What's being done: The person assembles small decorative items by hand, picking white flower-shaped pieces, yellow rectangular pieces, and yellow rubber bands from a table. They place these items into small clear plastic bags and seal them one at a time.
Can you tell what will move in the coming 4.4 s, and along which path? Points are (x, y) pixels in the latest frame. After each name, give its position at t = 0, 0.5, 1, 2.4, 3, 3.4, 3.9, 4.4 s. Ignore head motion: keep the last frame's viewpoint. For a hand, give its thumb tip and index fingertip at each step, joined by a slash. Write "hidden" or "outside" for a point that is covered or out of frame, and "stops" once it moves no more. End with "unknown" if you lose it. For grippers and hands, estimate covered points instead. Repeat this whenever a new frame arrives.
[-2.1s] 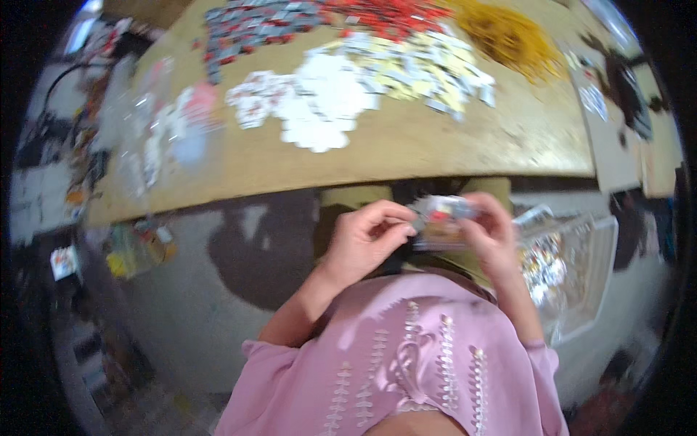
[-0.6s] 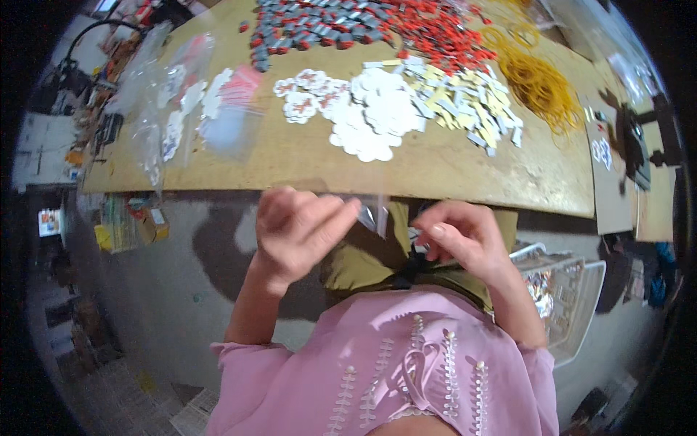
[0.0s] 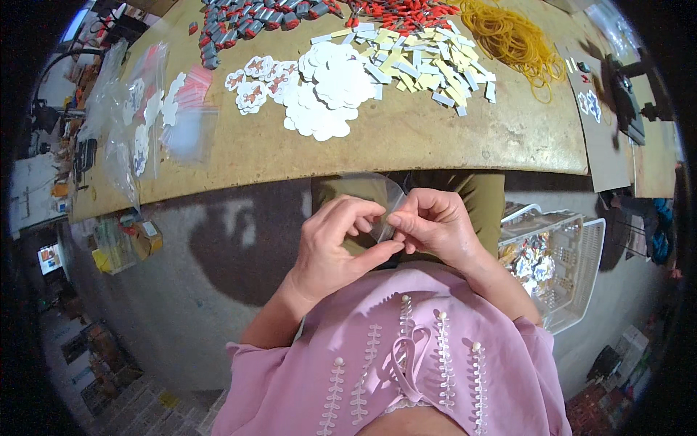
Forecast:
small clear zip bag: (379, 203) (393, 195) (382, 223) (388, 225) (399, 193) (392, 211) (388, 215) (385, 229)
white cutout with blue print: hidden hidden hidden (343, 78) (380, 171) (388, 195) (386, 207) (384, 232)
left hand: (388, 233)/(383, 214) (370, 207)/(367, 201) (374, 239)/(367, 235) (330, 106)/(325, 93) (354, 176)/(350, 159) (365, 193)/(373, 181) (372, 208)/(372, 196) (373, 225)/(375, 217)
right hand: (389, 214)/(399, 229) (385, 211)/(396, 228) (388, 241)/(386, 226) (410, 241)/(403, 231) (421, 213)/(409, 201) (407, 223)/(392, 212) (401, 227)/(387, 218) (396, 229)/(390, 217)

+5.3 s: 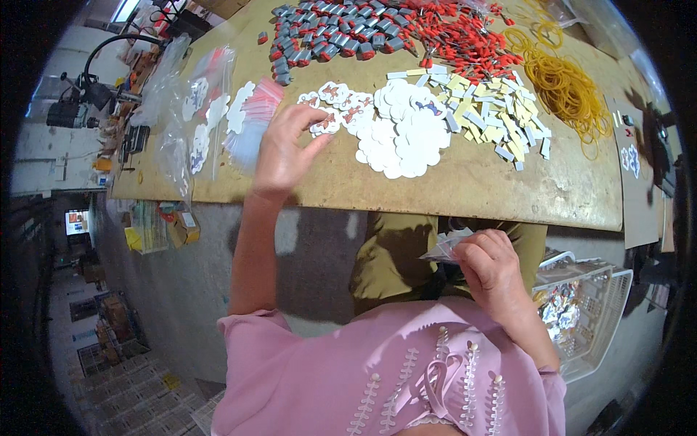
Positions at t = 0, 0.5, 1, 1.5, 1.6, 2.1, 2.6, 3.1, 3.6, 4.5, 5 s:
small clear zip bag: (446, 246) (445, 247) (450, 251) (445, 252) (446, 251) (451, 242) (440, 255) (444, 249) (450, 244) (474, 248) (495, 245)
white cutout with red print: (323, 123) (323, 123) (325, 120) (320, 111) (319, 112) (446, 241) hidden hidden hidden hidden hidden
small grey and red block: hidden hidden hidden hidden hidden (284, 78) (284, 78) (284, 78) (302, 74) hidden hidden
red-tipped metal pin: hidden hidden hidden hidden hidden hidden hidden hidden hidden (420, 49) (517, 232)
left hand: (325, 135)/(322, 116) (318, 120)/(317, 113) (326, 125)/(320, 121) (312, 118)/(311, 115) (312, 118)/(311, 113) (423, 244)/(424, 241) (419, 251)/(428, 248) (364, 180)/(371, 165) (304, 87)/(301, 75) (421, 56)/(409, 48) (501, 228)/(516, 217)
right hand: (463, 263)/(456, 253) (458, 263)/(454, 253) (461, 265)/(457, 256) (455, 267)/(452, 257) (455, 266)/(452, 254) (445, 263)/(444, 250) (437, 271)/(438, 261) (451, 268)/(449, 255) (458, 263)/(454, 248) (477, 268)/(473, 256) (497, 258)/(503, 242)

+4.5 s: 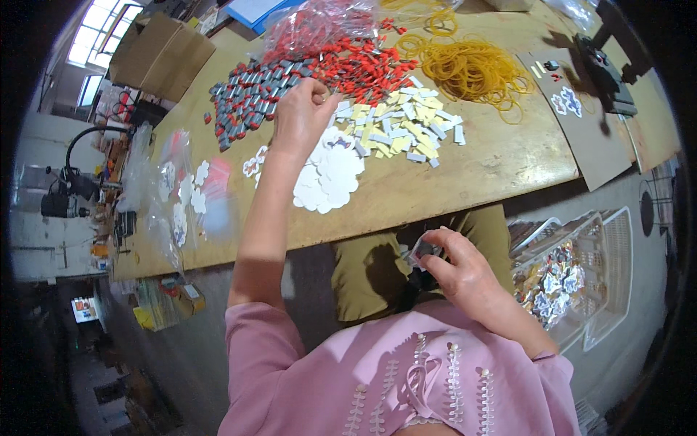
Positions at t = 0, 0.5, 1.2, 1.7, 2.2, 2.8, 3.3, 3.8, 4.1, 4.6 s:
small clear zip bag: (424, 251) (436, 242) (473, 230) (498, 221) (500, 223) (532, 232) (504, 238) (495, 236) (484, 237) (480, 238)
white cutout with blue print: hidden hidden hidden (499, 226) (500, 227) (535, 242) (500, 245) hidden hidden hidden
white cutout with red print: hidden hidden hidden (496, 203) (495, 206) (516, 226) (493, 222) hidden hidden hidden
small grey and red block: hidden hidden hidden (493, 211) (493, 215) (513, 230) hidden hidden hidden hidden
red-tipped metal pin: (330, 92) (446, 224) (468, 234) hidden hidden (515, 239) (505, 230) (503, 233) (492, 236) (484, 237)
yellow rubber band: hidden hidden hidden hidden hidden hidden hidden (430, 63) (453, 94) (453, 114)
left hand: (331, 98)/(321, 94) (430, 226)/(437, 212) (424, 115)/(427, 102) (440, 82)/(434, 73) (439, 76)/(436, 71) (439, 59)/(439, 57) (423, 51)/(424, 43) (428, 59)/(427, 53) (435, 79)/(438, 75) (452, 105)/(454, 95)
right hand: (433, 269)/(424, 259) (444, 253)/(444, 237) (481, 249)/(480, 236) (499, 246)/(505, 245) (499, 245)/(505, 237) (537, 247)/(547, 245) (506, 261)/(511, 252) (498, 260)/(505, 251) (493, 261)/(493, 249) (487, 258)/(485, 246)

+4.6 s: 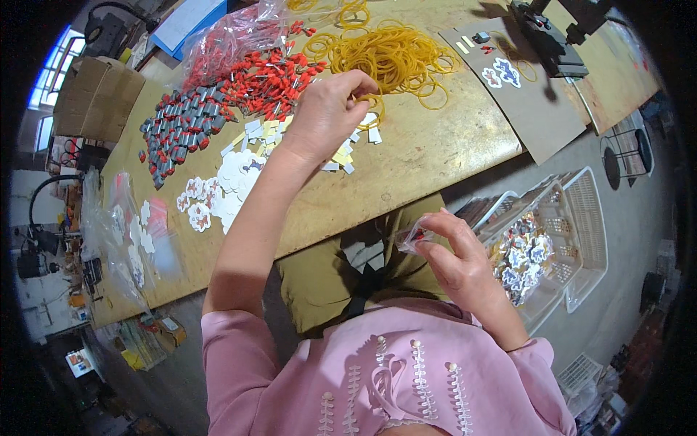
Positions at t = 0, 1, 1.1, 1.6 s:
small clear zip bag: (415, 237) (414, 241) (414, 242) (381, 259)
red-tipped metal pin: (419, 234) (418, 239) (417, 240) (386, 256)
yellow rubber band: (368, 110) (341, 121) (342, 122) (308, 205)
left hand: (365, 102)/(368, 90) (336, 114)/(335, 104) (337, 126)/(337, 114) (309, 217)/(311, 191)
right hand: (427, 256)/(422, 245) (422, 258)/(422, 248) (421, 260)/(420, 250) (394, 277)/(390, 267)

